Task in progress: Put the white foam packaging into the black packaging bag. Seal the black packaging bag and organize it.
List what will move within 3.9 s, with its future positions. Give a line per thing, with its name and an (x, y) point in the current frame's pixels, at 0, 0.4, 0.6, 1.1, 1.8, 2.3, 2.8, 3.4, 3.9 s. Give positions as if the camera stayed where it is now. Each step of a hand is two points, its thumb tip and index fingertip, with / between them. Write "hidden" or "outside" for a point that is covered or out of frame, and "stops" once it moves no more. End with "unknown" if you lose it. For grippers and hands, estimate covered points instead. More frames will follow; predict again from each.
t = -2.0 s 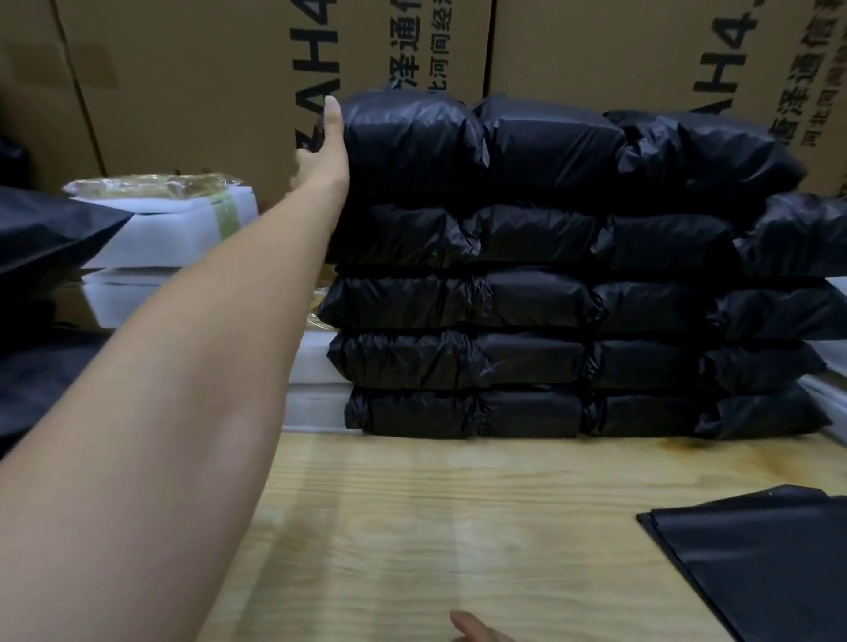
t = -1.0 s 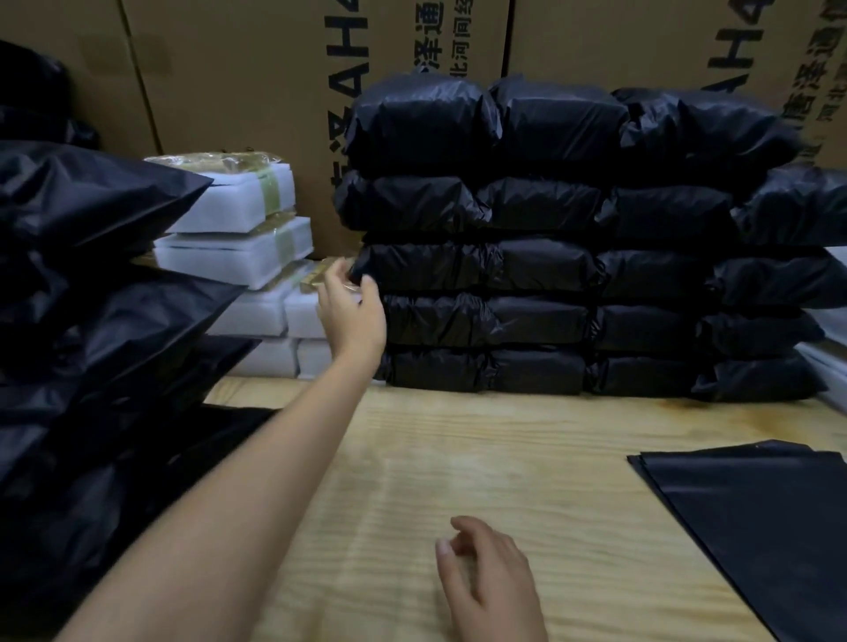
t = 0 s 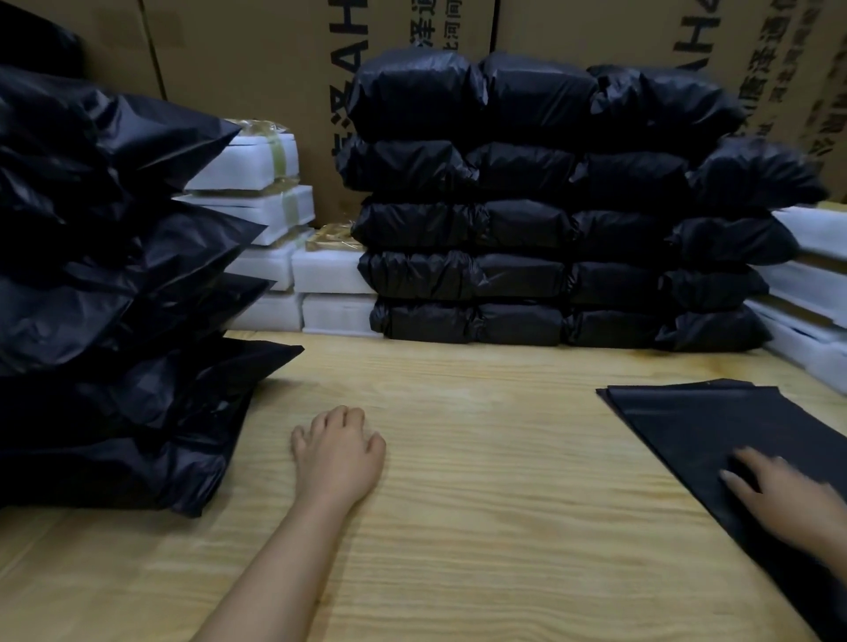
black plastic mailer bag: (748, 457) (756, 457) (736, 460) (532, 500) (468, 474) (473, 456) (473, 443) (471, 438) (475, 433)
left hand: (373, 429)/(362, 414) (373, 427)/(363, 413) (373, 427)/(363, 412) (368, 420)/(362, 406) (398, 435)/(386, 409) (470, 547)/(462, 520) (457, 468)/(462, 478) (457, 424)/(468, 424) (412, 460)/(426, 437)
right hand: (725, 470)/(732, 449) (739, 489)/(738, 493) (695, 489)/(702, 497) (438, 422)/(459, 402) (451, 418)/(446, 400) (472, 468)/(474, 432) (453, 489)/(468, 495) (478, 475)/(474, 433) (496, 467)/(485, 425)

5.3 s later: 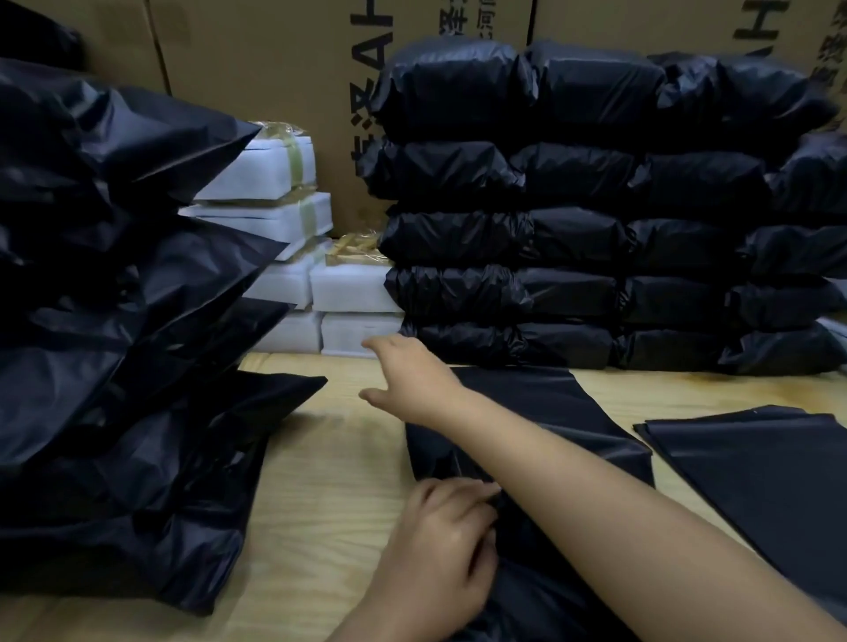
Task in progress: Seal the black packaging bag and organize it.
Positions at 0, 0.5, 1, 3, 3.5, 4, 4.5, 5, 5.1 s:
black plastic mailer bag: (543, 463) hidden hidden hidden hidden hidden (527, 436) (527, 414) (525, 408)
white foam package with wooden stand: (353, 278) (353, 278) hidden hidden hidden hidden outside (624, 611) (618, 601)

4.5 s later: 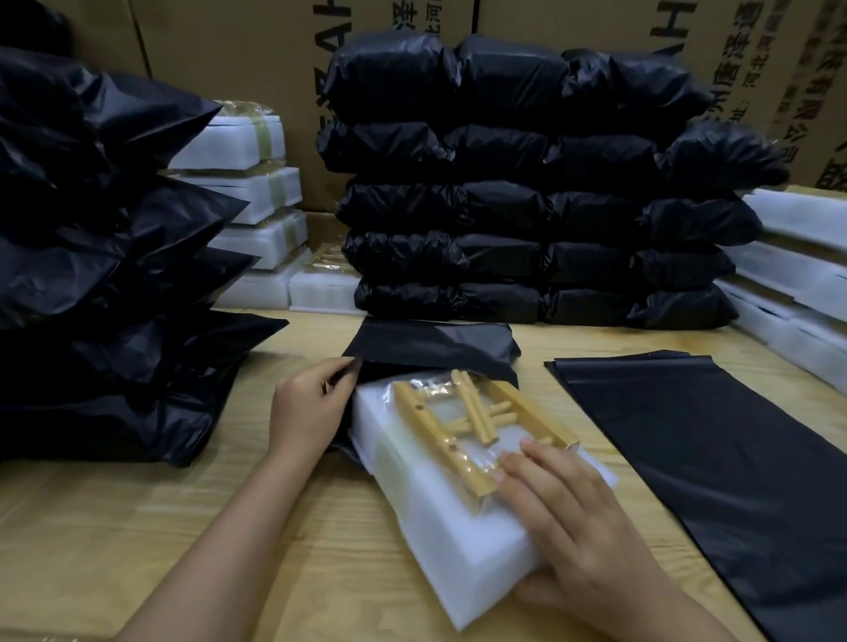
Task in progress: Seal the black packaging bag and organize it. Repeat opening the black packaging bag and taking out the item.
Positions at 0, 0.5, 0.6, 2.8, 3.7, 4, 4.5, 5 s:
black plastic mailer bag: (437, 355) (441, 341) (442, 338) (419, 321) (407, 325) (406, 323) (425, 333) (436, 336)
white foam package with wooden stand: (463, 477) (466, 442) (462, 435) (435, 383) (438, 398) (433, 395) (427, 395) (427, 397)
left hand: (351, 369)/(354, 358) (365, 385)/(319, 349) (364, 389)/(349, 385) (351, 396)/(364, 388) (396, 384)/(356, 370) (389, 383)/(358, 372) (371, 382)/(345, 381) (370, 364)/(378, 383)
right hand: (501, 530)/(495, 465) (499, 527)/(513, 428) (499, 520)/(514, 420) (422, 428)/(416, 346) (501, 359)/(504, 356) (497, 416)/(478, 397) (516, 430)/(503, 434) (415, 432)/(435, 350)

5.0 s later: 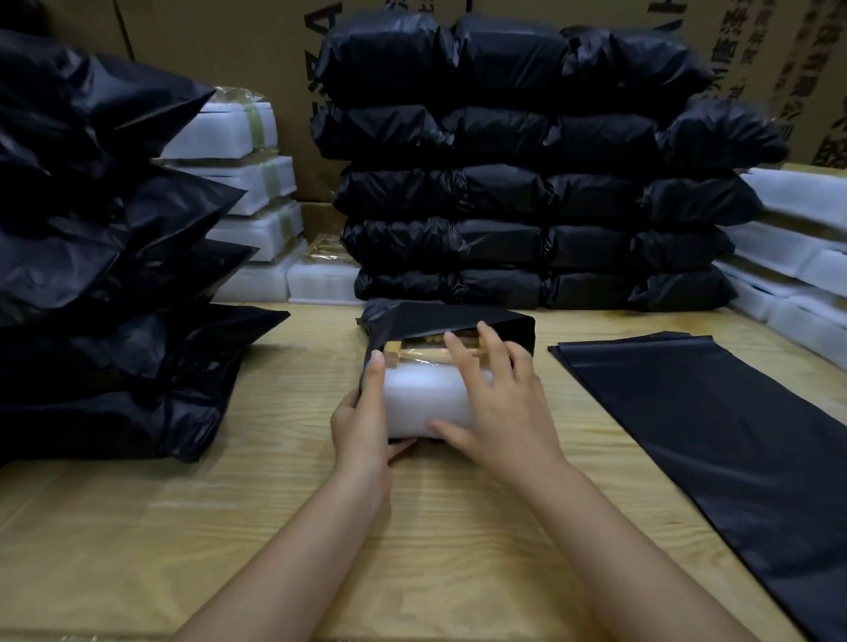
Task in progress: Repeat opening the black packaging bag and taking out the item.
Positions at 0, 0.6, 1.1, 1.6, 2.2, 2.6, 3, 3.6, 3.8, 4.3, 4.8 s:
black plastic mailer bag: (443, 322) (439, 312) (440, 329) (436, 332) (436, 331) (452, 336) (442, 338) (443, 363) (442, 367) (449, 367) (465, 382)
white foam package with wooden stand: (437, 384) (432, 363) (432, 394) (437, 393) (439, 382) (436, 379) (441, 380) hidden hidden hidden hidden
left hand: (378, 352)/(386, 371) (337, 362)/(370, 373) (373, 365)/(377, 363) (336, 363)/(331, 366) (488, 452)/(461, 431) (524, 483)/(486, 465) (451, 461)/(454, 443) (472, 442)/(449, 406) (510, 476)/(471, 404) (497, 443)/(470, 435) (454, 422)/(424, 411)
right hand: (426, 419)/(444, 336) (434, 375)/(452, 327) (440, 406)/(452, 356) (458, 418)/(472, 373) (453, 386)/(462, 341) (451, 369)/(469, 350) (498, 345)/(493, 301) (446, 415)/(447, 416) (454, 405)/(451, 400) (468, 402)/(457, 386) (467, 400)/(485, 374)

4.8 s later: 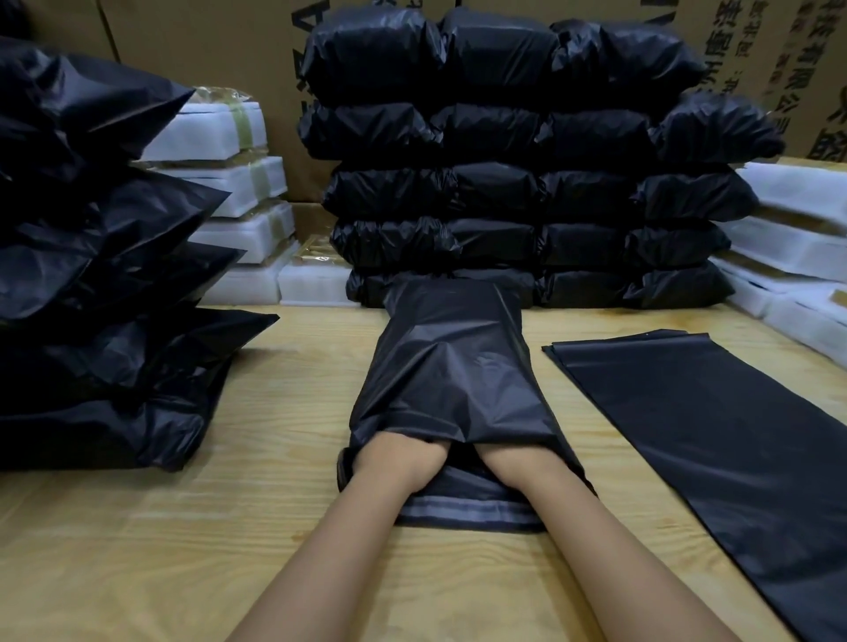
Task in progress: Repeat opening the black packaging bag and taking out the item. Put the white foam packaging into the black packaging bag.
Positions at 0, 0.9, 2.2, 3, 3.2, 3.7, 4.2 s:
left hand: (445, 426)/(416, 414) (412, 327)/(411, 287) (432, 430)/(445, 392) (367, 436)/(334, 395) (351, 447)/(329, 401) (345, 465)/(338, 407) (342, 448)/(318, 383)
right hand: (458, 404)/(477, 376) (460, 347)/(475, 297) (467, 445)/(463, 399) (453, 427)/(463, 392) (380, 428)/(379, 414) (311, 495)/(331, 465) (301, 497)/(317, 452)

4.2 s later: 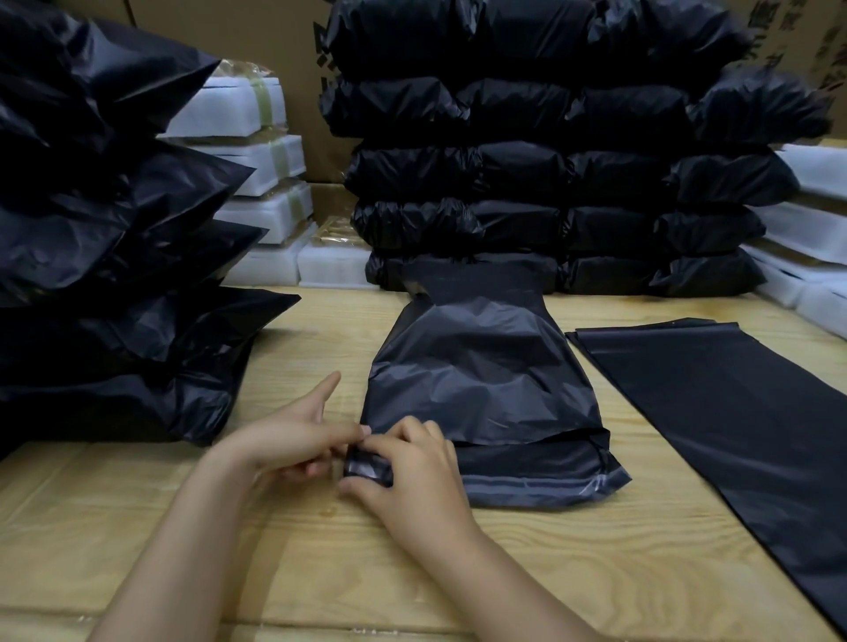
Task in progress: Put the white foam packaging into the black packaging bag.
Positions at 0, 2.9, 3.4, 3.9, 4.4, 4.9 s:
black plastic mailer bag: (483, 380) (481, 385) (476, 391) (489, 357) (474, 362) (473, 363)

